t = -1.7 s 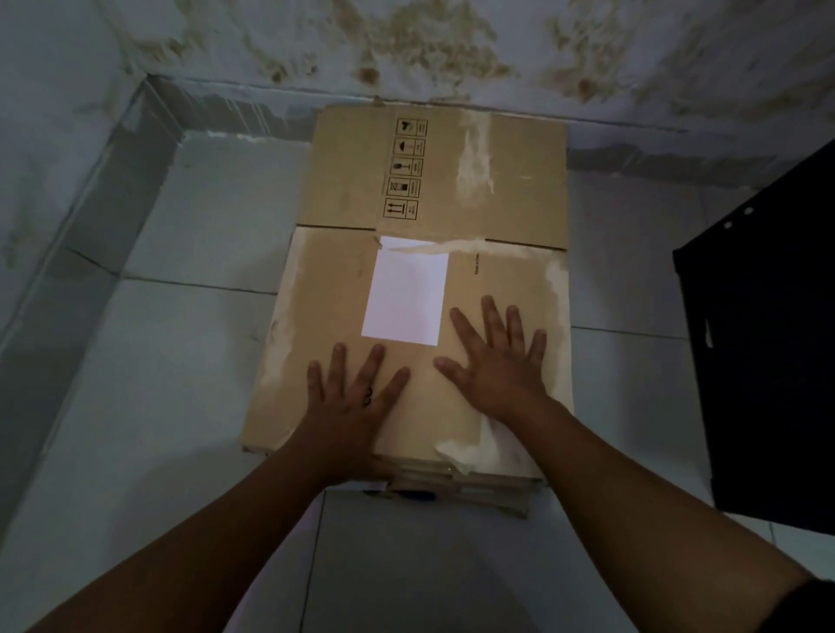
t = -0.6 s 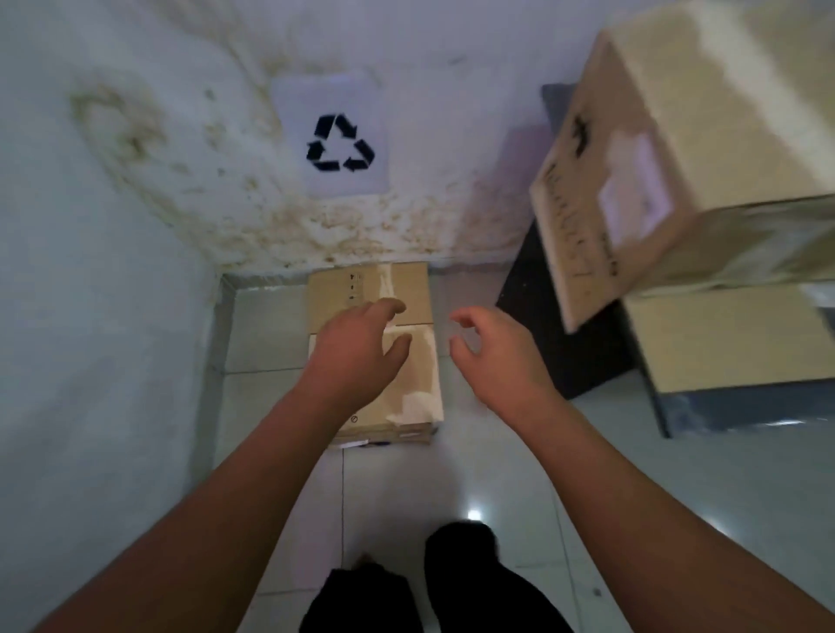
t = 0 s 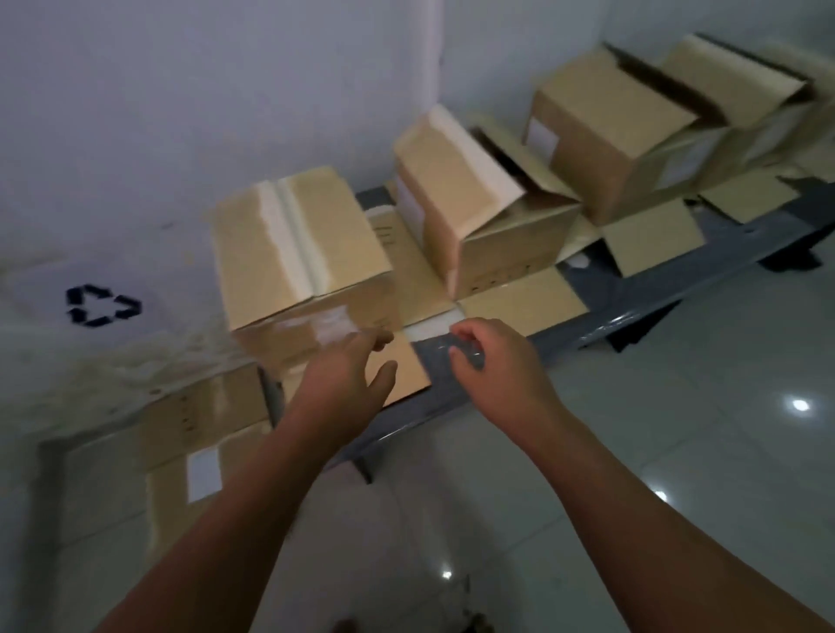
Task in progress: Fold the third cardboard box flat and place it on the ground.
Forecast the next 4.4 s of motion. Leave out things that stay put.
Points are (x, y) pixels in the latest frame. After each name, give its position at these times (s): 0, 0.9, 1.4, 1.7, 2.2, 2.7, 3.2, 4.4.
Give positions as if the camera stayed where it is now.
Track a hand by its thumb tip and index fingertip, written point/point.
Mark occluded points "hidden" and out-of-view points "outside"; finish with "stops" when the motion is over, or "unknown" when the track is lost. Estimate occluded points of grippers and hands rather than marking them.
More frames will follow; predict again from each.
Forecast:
cardboard box with red-bordered UN 3481 mark: (809, 98) (809, 98) (809, 98) (809, 98) (806, 98) (826, 86) (816, 92) outside
left hand: (396, 361)/(390, 336) (795, 121)/(789, 109) outside outside outside/(834, 72) outside outside/(833, 49) outside
right hand: (451, 345)/(449, 325) (815, 126)/(806, 121) outside outside outside outside outside outside

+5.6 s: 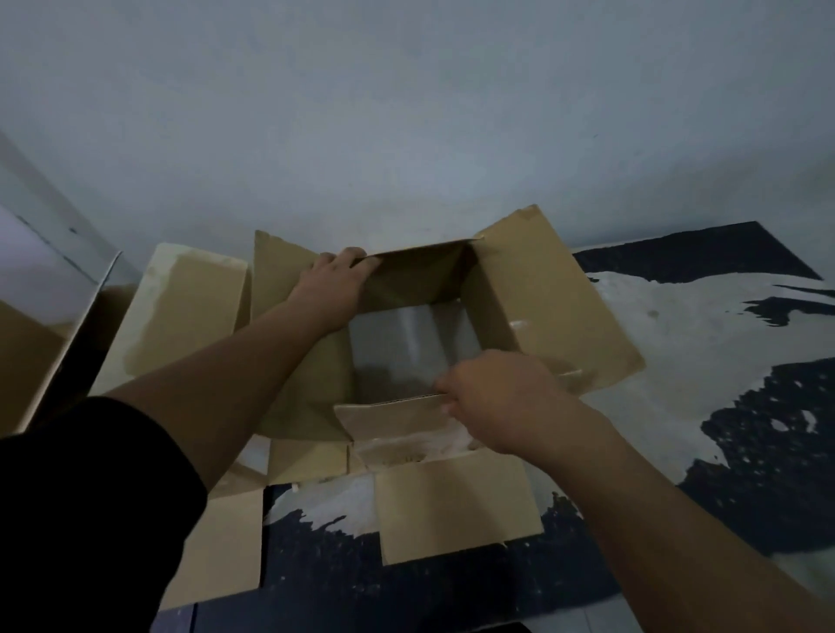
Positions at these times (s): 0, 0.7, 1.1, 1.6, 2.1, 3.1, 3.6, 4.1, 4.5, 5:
cardboard box with red-bordered UN 3481 mark: (431, 365) (488, 349) (540, 356) (538, 373) (512, 368) (486, 325) (488, 351) (503, 405) (491, 406) (492, 407)
left hand: (354, 286)/(376, 250) (349, 217)/(374, 200) (393, 221)/(391, 199) (474, 224)/(452, 233) (466, 251)/(455, 242) (417, 294)/(404, 282) (473, 299)/(460, 267) (469, 438)/(458, 402) (418, 421)/(381, 398) (401, 383)/(393, 385)
right hand: (437, 395)/(430, 388) (602, 327)/(577, 328) (638, 305)/(620, 308) (559, 368)/(543, 351) (544, 267)/(543, 279) (510, 207)/(507, 201) (586, 251)/(579, 248) (567, 388)/(589, 346) (512, 452)/(511, 403) (521, 418)/(528, 388)

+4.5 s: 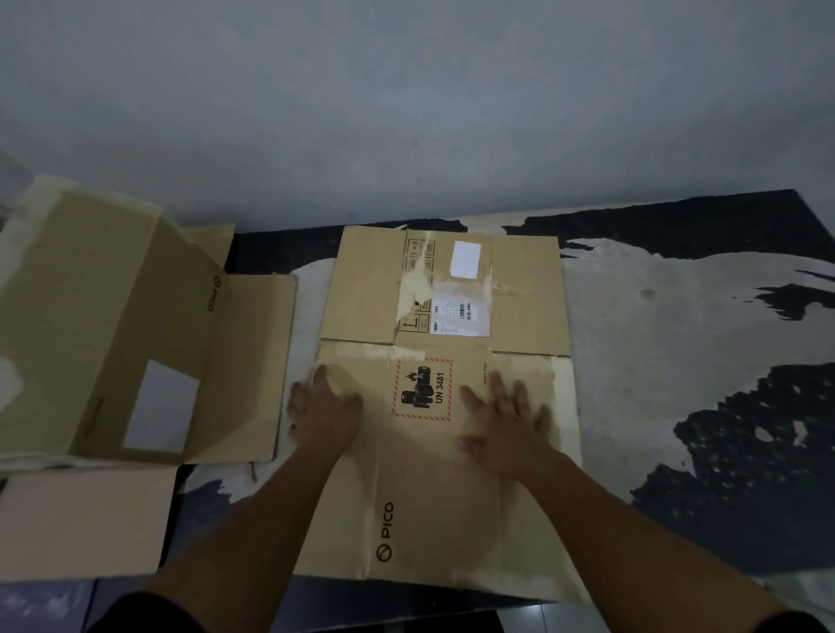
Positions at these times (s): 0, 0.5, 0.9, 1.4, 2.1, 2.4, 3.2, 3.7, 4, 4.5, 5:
cardboard box with red-bordered UN 3481 mark: (437, 389) (432, 392) (357, 324) outside hidden hidden outside outside outside outside outside
left hand: (358, 395)/(322, 366) (330, 357)/(325, 358) (210, 291)/(215, 296) unknown
right hand: (458, 438)/(465, 383) (470, 404)/(486, 370) (489, 320)/(549, 305) (136, 250)/(296, 201) outside outside outside outside outside outside outside

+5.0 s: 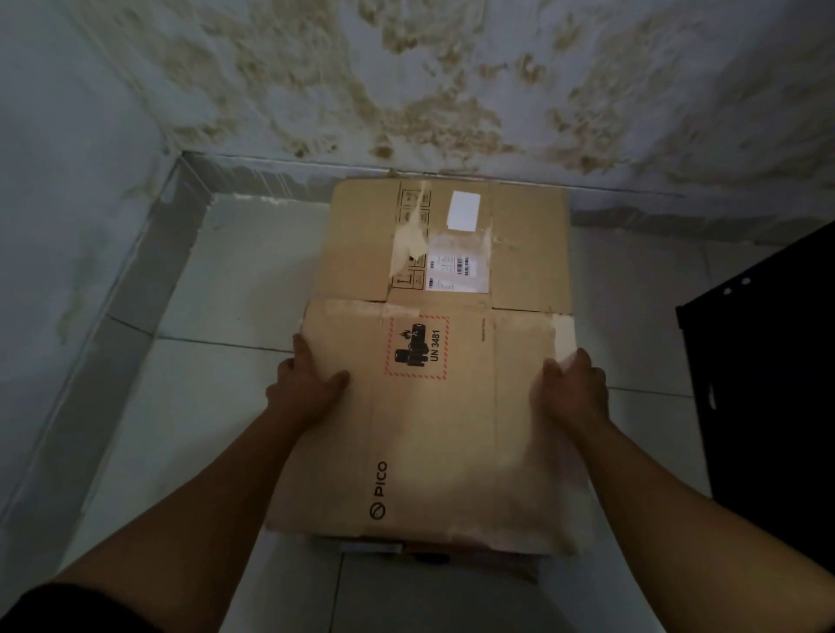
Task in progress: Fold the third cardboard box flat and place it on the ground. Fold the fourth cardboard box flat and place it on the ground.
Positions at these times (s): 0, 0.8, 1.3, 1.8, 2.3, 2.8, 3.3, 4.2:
cardboard box with red-bordered UN 3481 mark: (437, 359) (454, 323) (454, 323) (454, 323) hidden hidden hidden hidden
left hand: (346, 370)/(294, 334) (471, 246)/(444, 199) unknown
right hand: (552, 358)/(579, 353) (678, 278)/(659, 247) unknown

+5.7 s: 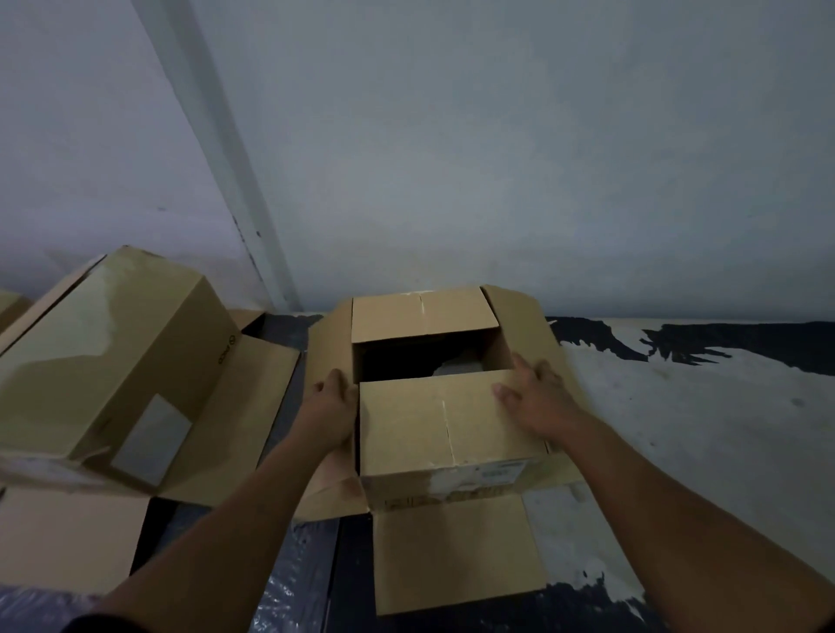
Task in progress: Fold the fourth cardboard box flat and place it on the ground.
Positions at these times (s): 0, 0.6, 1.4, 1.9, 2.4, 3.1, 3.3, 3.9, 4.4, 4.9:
cardboard box with blank white square label: (437, 398) (436, 388) (438, 380) (424, 392) (429, 405) (425, 416) (423, 415) (426, 421) (411, 373) (422, 455)
left hand: (355, 385)/(342, 382) (394, 344)/(387, 301) (347, 268)/(342, 276) (299, 295)/(300, 303) (286, 314)/(295, 313) (348, 317)/(367, 253) (358, 291)/(366, 282) (375, 267)/(377, 282) (353, 256)/(349, 239) (451, 387)/(433, 360)
right hand: (495, 385)/(512, 351) (438, 402)/(440, 354) (515, 379)/(518, 374) (554, 323)/(566, 359) (532, 340)/(523, 359) (452, 426)/(426, 397) (438, 416)/(430, 378) (390, 337)/(392, 332) (432, 254)/(422, 239) (522, 388)/(511, 383)

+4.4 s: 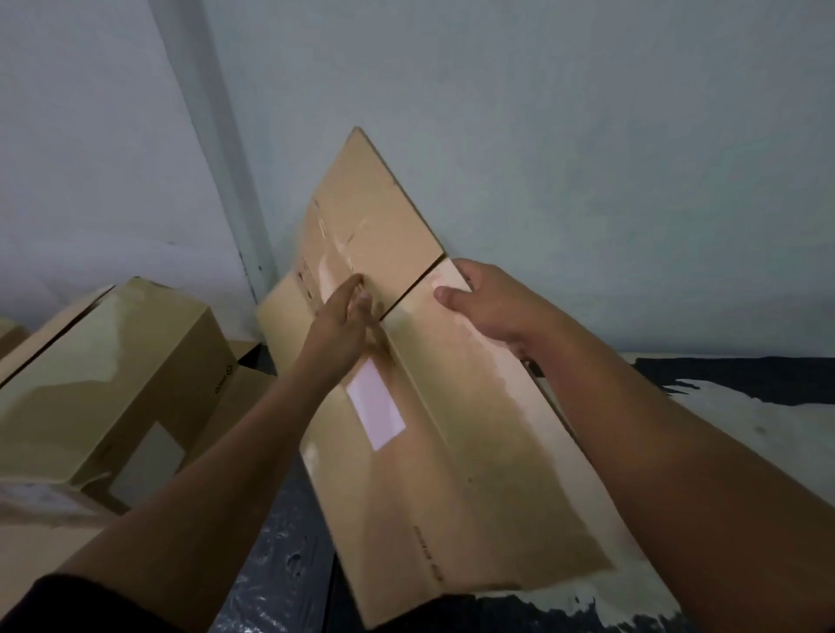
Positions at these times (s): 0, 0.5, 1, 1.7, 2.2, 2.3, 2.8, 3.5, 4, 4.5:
cardboard box with blank white square label: (411, 398) (422, 480) (440, 509) (431, 504) (345, 433) (302, 417) outside outside outside outside
left hand: (364, 289)/(358, 274) (447, 412)/(429, 387) (446, 525)/(439, 476) (347, 468)/(332, 484) (229, 412)/(220, 432) (168, 400)/(161, 419) outside unknown
right hand: (436, 287)/(427, 275) (513, 413)/(503, 408) (515, 500)/(537, 457) (480, 522)/(505, 481) (471, 425)/(485, 384) (443, 403)/(456, 357) outside outside outside outside

